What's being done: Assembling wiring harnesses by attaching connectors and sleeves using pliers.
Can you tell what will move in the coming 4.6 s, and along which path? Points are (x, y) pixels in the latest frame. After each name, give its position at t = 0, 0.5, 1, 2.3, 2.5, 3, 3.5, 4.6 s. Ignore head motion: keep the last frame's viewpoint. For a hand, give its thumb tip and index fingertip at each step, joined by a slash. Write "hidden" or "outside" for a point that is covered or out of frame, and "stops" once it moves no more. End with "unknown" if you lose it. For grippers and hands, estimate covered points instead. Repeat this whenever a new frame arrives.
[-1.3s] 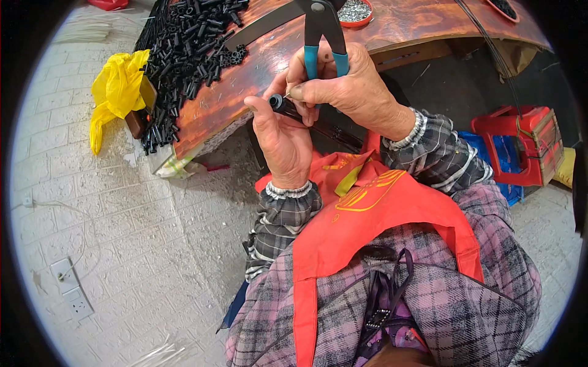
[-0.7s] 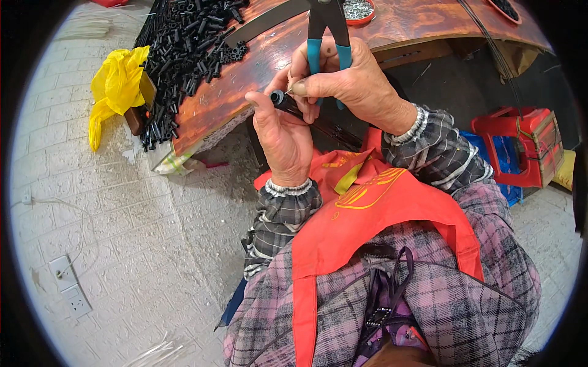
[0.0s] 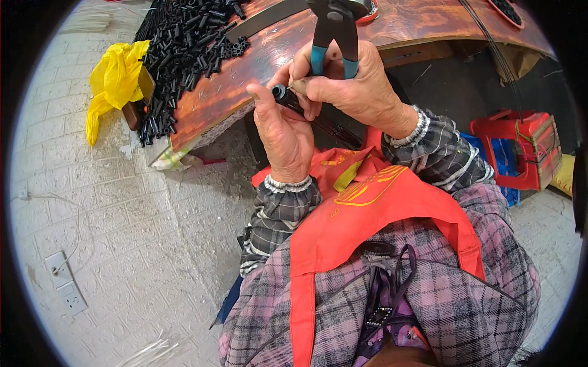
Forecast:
pliers with teal handles: (335, 39) (322, 67) (276, 69) (268, 108) (264, 111) (258, 120) (264, 121) (256, 127)
black rod assembly with round plastic end cap: (290, 99) (286, 98) (269, 119) (233, 127) (227, 130) (230, 140) (237, 139) (228, 145)
small metal pin: (289, 87) hidden hidden (234, 121) (228, 124) hidden hidden hidden
left hand: (248, 98)/(303, 74) (248, 104)/(299, 79) (241, 108)/(289, 89) (202, 128)/(254, 109) (198, 130)/(249, 109) (202, 138)/(251, 119) (208, 137)/(260, 120) (201, 142)/(252, 125)
right hand: (310, 96)/(307, 91) (303, 96)/(301, 85) (283, 117)/(281, 103) (311, 112)/(308, 99) (303, 114)/(298, 101) (290, 120)/(275, 101) (296, 115)/(295, 102) (286, 125)/(289, 112)

